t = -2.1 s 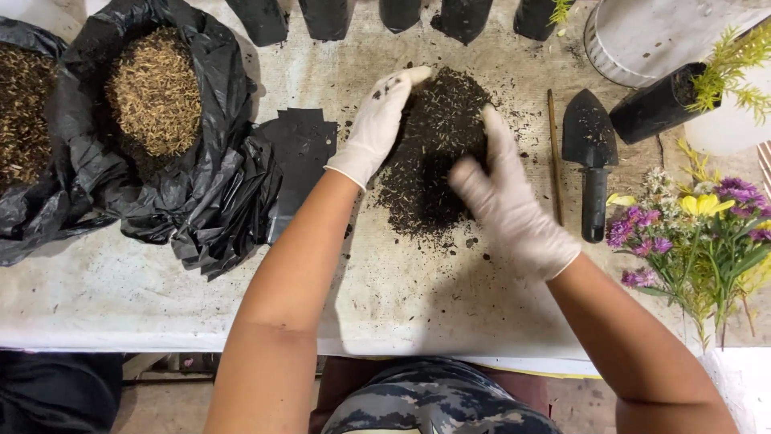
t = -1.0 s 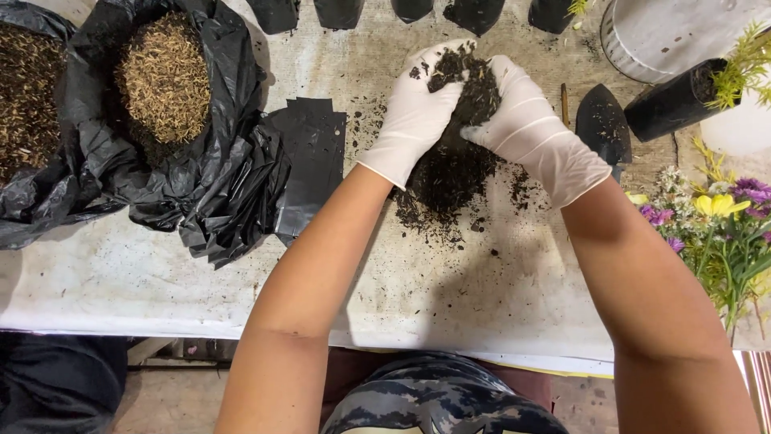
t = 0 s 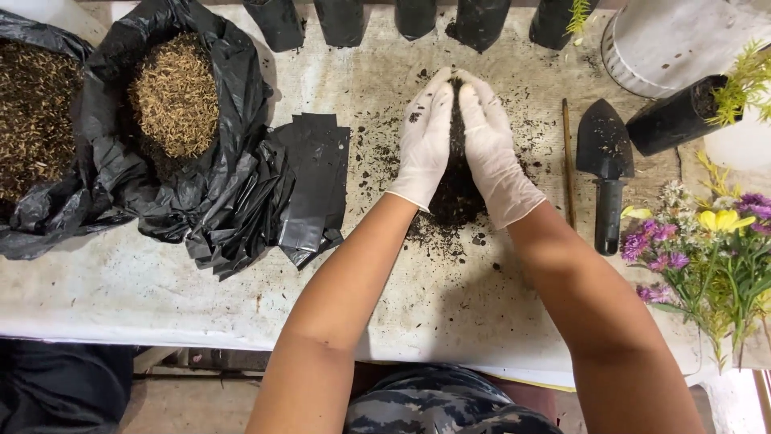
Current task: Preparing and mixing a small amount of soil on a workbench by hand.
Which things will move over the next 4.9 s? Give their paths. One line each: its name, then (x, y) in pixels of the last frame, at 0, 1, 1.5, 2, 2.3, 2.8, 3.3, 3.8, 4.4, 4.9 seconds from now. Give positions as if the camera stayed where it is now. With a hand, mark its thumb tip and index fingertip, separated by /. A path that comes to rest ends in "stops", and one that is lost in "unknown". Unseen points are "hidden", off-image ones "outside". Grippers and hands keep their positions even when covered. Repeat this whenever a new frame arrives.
pile of dark soil mixed with husks: (457, 163) (449, 171) (460, 152) (463, 160) (454, 167) (459, 158) (472, 139) (450, 165) (457, 157) (466, 153)
left hand: (451, 92)/(449, 73) (459, 106)/(461, 86) (481, 109)/(473, 91) (472, 106)/(488, 79) (458, 103)/(449, 67) (462, 111)/(477, 106) (477, 92)/(460, 80) (434, 97)/(435, 84) (458, 112)/(448, 103) (467, 96)/(472, 74)
right hand: (464, 90)/(455, 76) (414, 218)/(474, 120) (440, 140)/(466, 89) (472, 171)/(487, 89) (438, 239)/(515, 122) (439, 135)/(495, 86) (496, 83)/(469, 72) (424, 222)/(470, 85) (428, 178)/(452, 99) (456, 149)/(463, 99)

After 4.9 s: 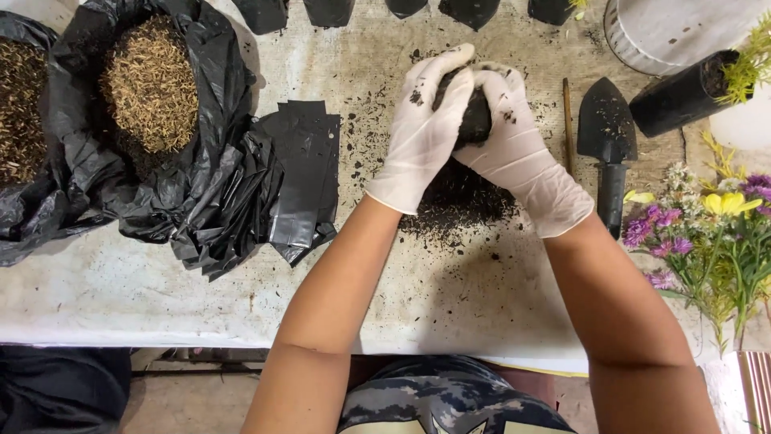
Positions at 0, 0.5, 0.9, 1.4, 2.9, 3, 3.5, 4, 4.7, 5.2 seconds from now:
pile of dark soil mixed with husks: (465, 139) (459, 148) (451, 142) (468, 123) (465, 170) (457, 173) (447, 160) (444, 140) (490, 150) (490, 150)
left hand: (467, 77)/(471, 52) (437, 158)/(402, 111) (468, 131)/(458, 104) (461, 78)/(471, 50) (454, 95)/(457, 59) (443, 107)/(444, 71) (470, 127)/(449, 88) (441, 92)/(437, 77) (352, 71)/(425, 14) (334, 76)/(410, 13)
right hand: (455, 134)/(461, 80) (430, 233)/(495, 132) (431, 183)/(448, 90) (466, 112)/(466, 84) (484, 105)/(461, 88) (479, 144)/(473, 104) (421, 206)/(453, 88) (440, 132)/(451, 101) (429, 202)/(428, 190) (434, 237)/(434, 246)

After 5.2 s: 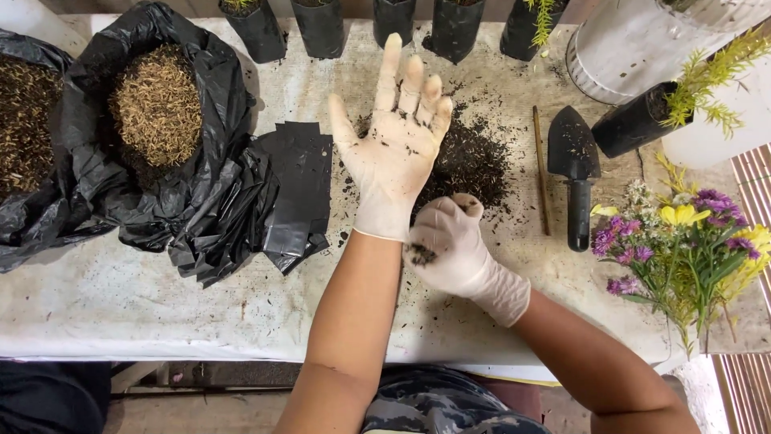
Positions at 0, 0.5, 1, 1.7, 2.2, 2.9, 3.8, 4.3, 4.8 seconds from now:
pile of dark soil mixed with husks: (463, 166) (433, 172) (430, 172) (432, 165) (430, 154) (435, 161) (437, 158) (429, 156) (436, 154)
left hand: (329, 97)/(395, 46) (406, 95)/(399, 98) (439, 104)/(433, 93) (463, 213)/(425, 102) (463, 154)/(435, 114) (427, 210)/(428, 105) (403, 155)/(437, 107) (440, 218)/(406, 96) (450, 117)/(437, 99)
right hand: (419, 244)/(418, 252) (472, 147)/(471, 126) (442, 108)/(436, 88) (419, 234)/(443, 116) (416, 184)/(430, 134) (422, 177)/(445, 105) (448, 116)/(438, 107) (432, 238)/(460, 106) (431, 148)/(440, 91)

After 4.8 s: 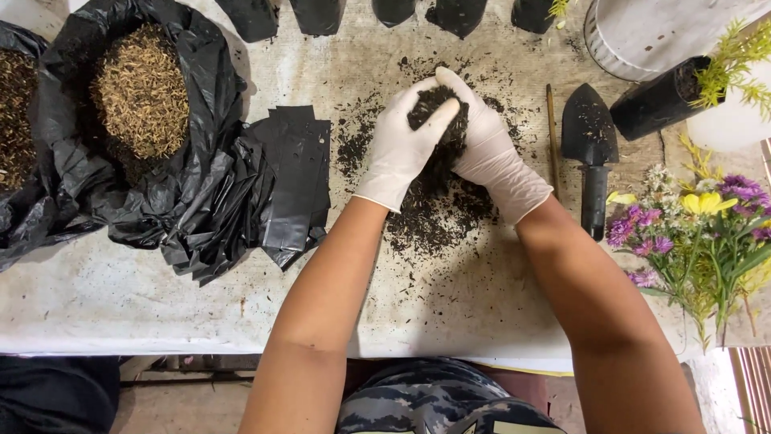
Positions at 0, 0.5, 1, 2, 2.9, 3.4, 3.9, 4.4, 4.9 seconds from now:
pile of dark soil mixed with husks: (440, 145) (449, 131) (435, 149) (443, 148) (448, 147) (432, 163) (435, 140) (446, 135) (454, 158)
left hand: (455, 103)/(440, 82) (437, 124)/(454, 67) (422, 113)/(415, 73) (407, 108)/(406, 80) (440, 78)/(452, 59) (414, 85)/(430, 67) (394, 77)/(456, 81) (443, 71)/(431, 71) (442, 88)/(428, 57)
right hand: (434, 135)/(444, 72) (470, 75)/(455, 96) (397, 219)/(459, 100) (441, 125)/(420, 77) (464, 68)/(459, 54) (449, 147)/(463, 85) (418, 134)/(466, 80) (463, 70)/(446, 59) (450, 129)/(447, 60)

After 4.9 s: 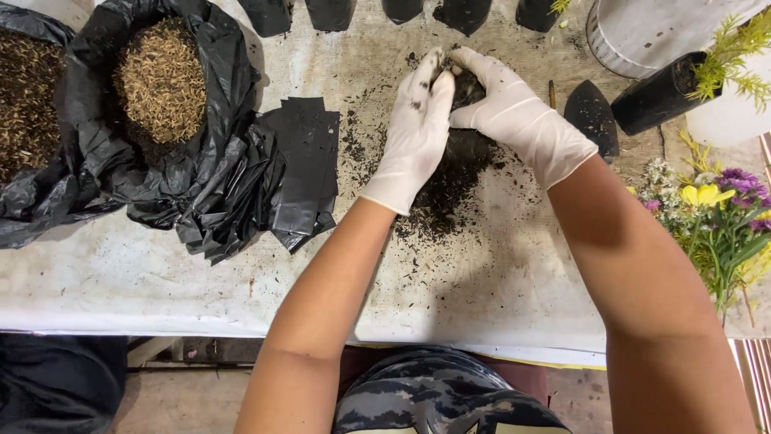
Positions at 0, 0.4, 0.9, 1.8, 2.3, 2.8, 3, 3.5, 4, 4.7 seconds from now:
pile of dark soil mixed with husks: (459, 145) (442, 141) (450, 133) (445, 147) (448, 131) (455, 129) (446, 136) (455, 139) (451, 143) (445, 129)
left hand: (448, 73)/(436, 47) (401, 119)/(394, 97) (447, 78)/(444, 59) (453, 92)/(459, 76) (468, 89)/(456, 71) (452, 129)/(438, 77) (466, 176)/(399, 97) (437, 82)/(425, 59) (448, 83)/(458, 57) (428, 55)/(466, 79)
right hand: (456, 117)/(454, 51) (477, 92)/(481, 72) (461, 80)/(462, 58) (413, 196)/(472, 104) (451, 146)/(453, 70) (487, 124)/(440, 73) (447, 90)/(442, 60) (471, 61)/(439, 56) (466, 87)/(450, 60) (425, 141)/(473, 62)

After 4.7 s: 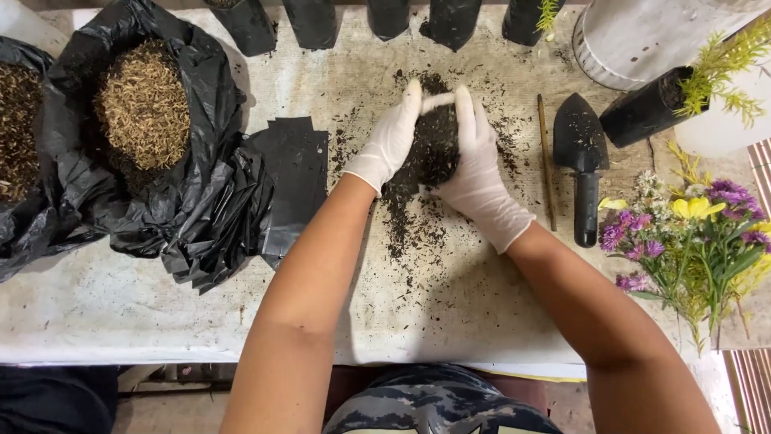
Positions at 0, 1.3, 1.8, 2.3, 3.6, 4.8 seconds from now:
pile of dark soil mixed with husks: (434, 147) (434, 160) (442, 150) (429, 177) (432, 146) (438, 147)
left hand: (413, 77)/(453, 96) (407, 116)/(408, 94) (438, 88)/(439, 64) (417, 99)/(431, 72) (430, 108)/(432, 78) (432, 88)/(439, 67)
right hand: (414, 158)/(459, 81) (465, 117)/(459, 93) (454, 89)/(452, 65) (457, 149)/(455, 94) (459, 132)/(443, 89) (451, 97)/(458, 77)

